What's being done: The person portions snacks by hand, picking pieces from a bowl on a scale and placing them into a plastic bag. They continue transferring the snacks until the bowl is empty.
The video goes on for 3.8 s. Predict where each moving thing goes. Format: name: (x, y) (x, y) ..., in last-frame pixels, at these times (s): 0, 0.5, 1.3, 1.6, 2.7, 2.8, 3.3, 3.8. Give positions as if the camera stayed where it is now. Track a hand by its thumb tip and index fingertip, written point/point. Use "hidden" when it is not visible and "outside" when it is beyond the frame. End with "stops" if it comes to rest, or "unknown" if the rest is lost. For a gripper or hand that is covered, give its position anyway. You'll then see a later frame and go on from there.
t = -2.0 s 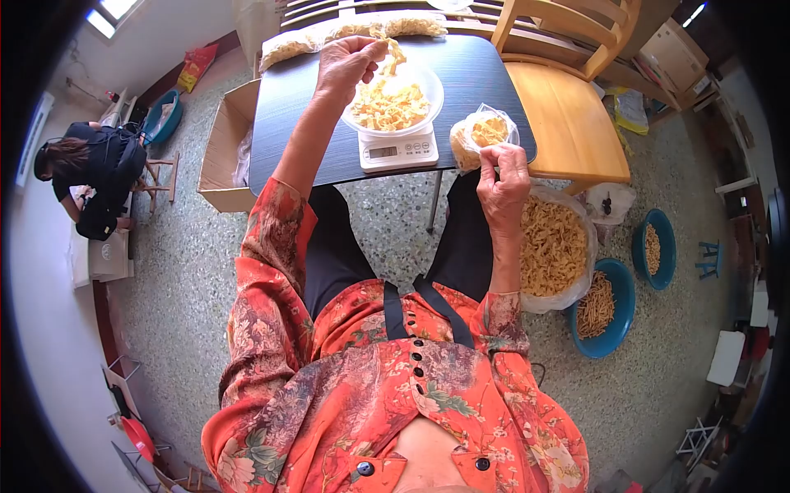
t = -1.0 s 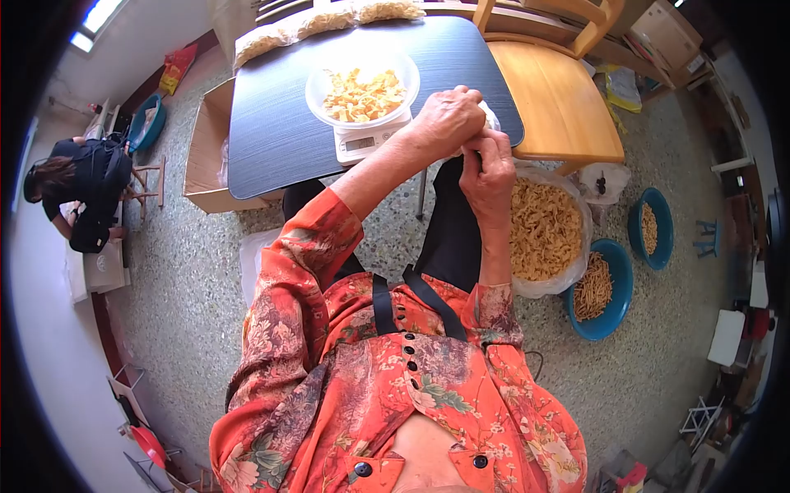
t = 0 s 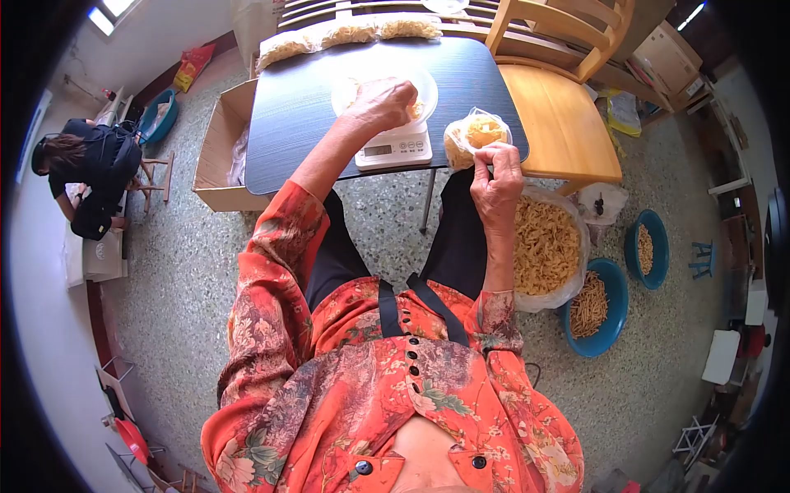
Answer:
clear plastic snack bag: (474, 138) (474, 137) (492, 134) (491, 133) (494, 130) (493, 134) (503, 137) (499, 137)
pinch of yellow snack strips: hidden (384, 79) (488, 133) hidden hidden hidden hidden hidden
left hand: (409, 117)/(408, 104) (390, 73)/(384, 69) (479, 144)/(478, 141) (475, 147)/(474, 141) (487, 116)/(483, 109) (483, 118)/(484, 108) (478, 154)/(492, 125) (479, 126)/(486, 121)
right hand: (480, 154)/(483, 155) (480, 155)/(484, 155) (477, 157)/(477, 156) (480, 156)/(479, 155) (516, 125)/(521, 120) (513, 130)/(520, 125) (513, 124)/(525, 127) (504, 145)/(513, 122)

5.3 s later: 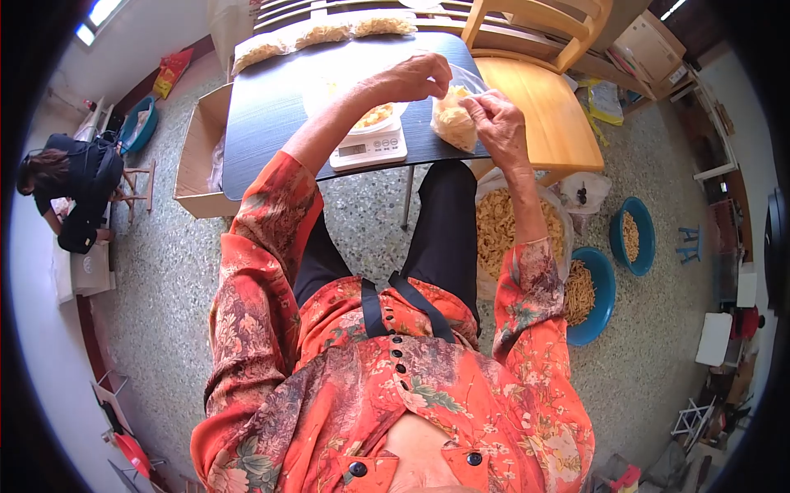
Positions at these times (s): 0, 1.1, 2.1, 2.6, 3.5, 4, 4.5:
pinch of yellow snack strips: hidden hidden (427, 83) (459, 109) hidden hidden hidden
left hand: (443, 94)/(440, 94) (390, 105)/(391, 96) (418, 75)/(416, 76) (451, 100)/(448, 99) (407, 92)/(412, 85) (334, 107)/(346, 98) (341, 77)/(344, 74)
right hand: (464, 100)/(464, 100) (450, 127)/(453, 122) (443, 128)/(446, 122) (453, 126)/(457, 121) (475, 129)/(478, 128) stops

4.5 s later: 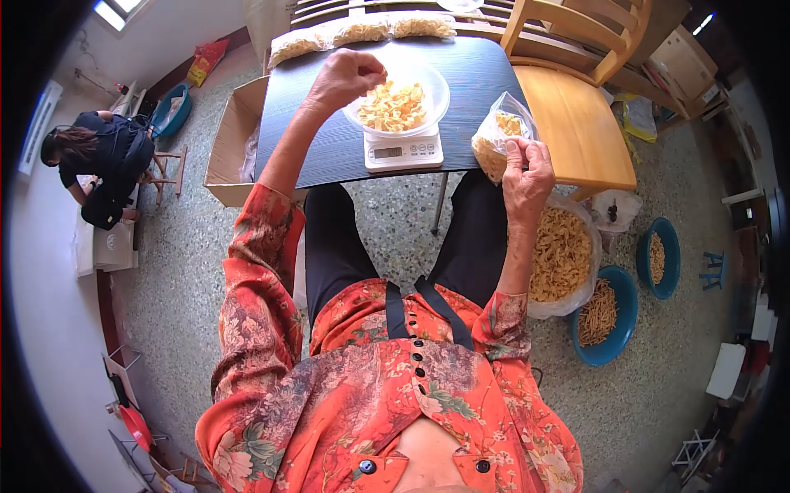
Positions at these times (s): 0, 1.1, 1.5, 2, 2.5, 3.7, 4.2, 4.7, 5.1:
pinch of yellow snack strips: (381, 84) (509, 127) hidden hidden hidden hidden hidden hidden hidden
pinch of yellow snack strips: hidden hidden hidden hidden hidden (476, 99) (515, 136) hidden hidden
left hand: (379, 78)/(382, 76) (481, 146)/(502, 142) (450, 107)/(457, 103) (377, 105)/(403, 108) (385, 108)/(393, 106) (457, 100)/(454, 96) (507, 140)/(517, 128) (490, 127)/(504, 118) (409, 119)/(410, 105)

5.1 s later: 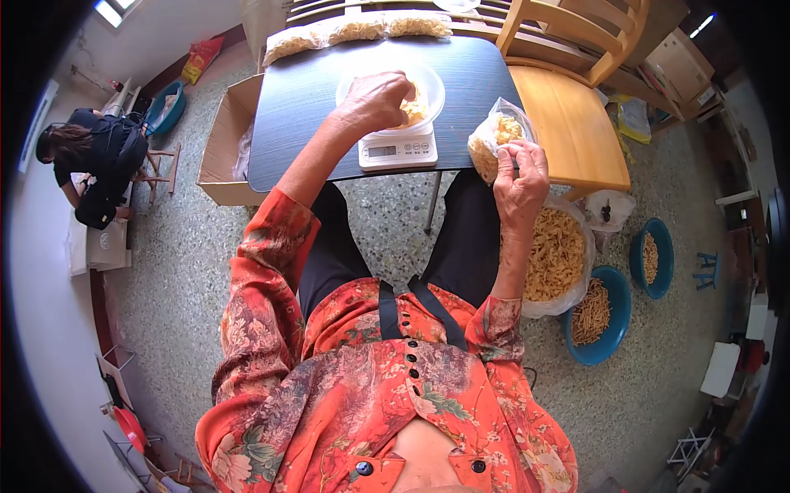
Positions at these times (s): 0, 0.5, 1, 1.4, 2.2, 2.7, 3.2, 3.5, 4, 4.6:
clear plastic snack bag: (497, 138) (497, 138) (497, 138) (498, 134) (516, 143) (508, 141) (499, 144) stops
pinch of yellow snack strips: hidden (405, 91) (383, 49) (432, 64) (517, 135) (513, 134) hidden hidden hidden hidden
pinch of yellow snack strips: hidden hidden hidden hidden hidden hidden hidden hidden (376, 69) (508, 94)
left hand: (404, 116)/(405, 103) (397, 88)/(398, 85) (368, 51)/(367, 51) (409, 58)/(413, 61) (506, 139)/(509, 138) (494, 141)/(496, 141) (376, 95)/(387, 86) (374, 99)/(386, 91) (373, 68)/(372, 66) (498, 96)/(498, 93)

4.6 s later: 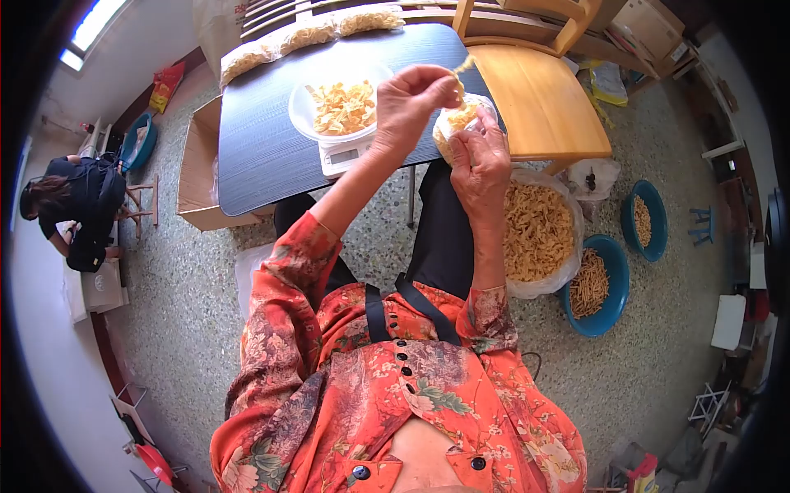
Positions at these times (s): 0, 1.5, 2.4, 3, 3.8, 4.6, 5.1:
clear plastic snack bag: (459, 124) (460, 130) (458, 129) (458, 127) (457, 126) (465, 129) (482, 128)
pinch of yellow snack strips: hidden hidden (340, 95) (335, 80) (331, 70) (468, 115) (480, 121)
left hand: (450, 81)/(451, 77) (390, 85)/(390, 82) (335, 86)/(332, 85) (321, 71)/(324, 66) (321, 67)/(324, 60) (463, 96)/(464, 93) (462, 136)/(463, 131)
right hand: (455, 138)/(458, 134) (466, 141)/(471, 137) (467, 139)/(471, 137) (463, 139)/(469, 135) (461, 137)/(467, 134) (459, 140)/(465, 136) (469, 145)/(470, 134)

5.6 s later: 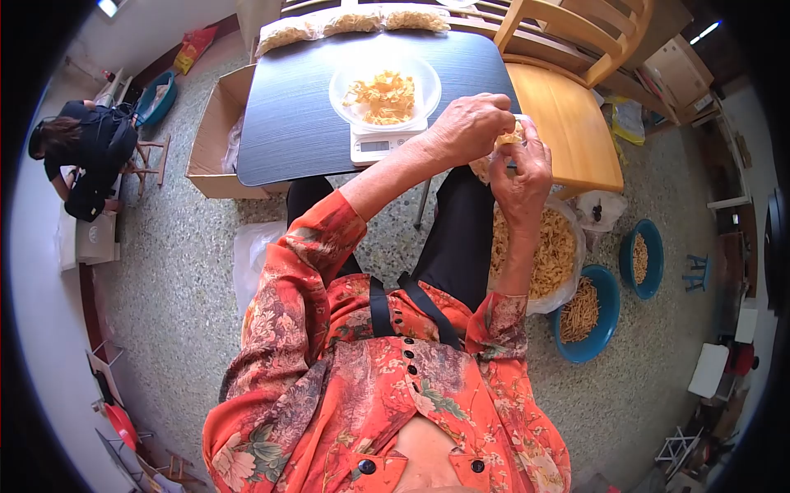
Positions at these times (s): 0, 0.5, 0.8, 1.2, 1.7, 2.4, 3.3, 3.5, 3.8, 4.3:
clear plastic snack bag: (506, 137) (495, 148) (495, 137) (499, 140) (485, 144) (501, 113) (485, 117) stops
left hand: (501, 129)/(505, 128) (484, 125)/(503, 127) (496, 104)/(510, 111) (501, 105)/(509, 108) (504, 119)/(503, 115) (494, 93)/(491, 90) (433, 63)/(437, 59) (406, 93)/(416, 86) (405, 94)/(418, 91) (391, 59)/(389, 56)
right hand: (503, 151)/(505, 145) (513, 143)/(514, 139) (526, 125)/(528, 124) (522, 129)/(531, 122) (484, 149)/(499, 125) (519, 114)/(519, 106) (500, 107)/(503, 103) (488, 113)/(493, 108) (488, 117)/(493, 114) (489, 119)/(492, 115)

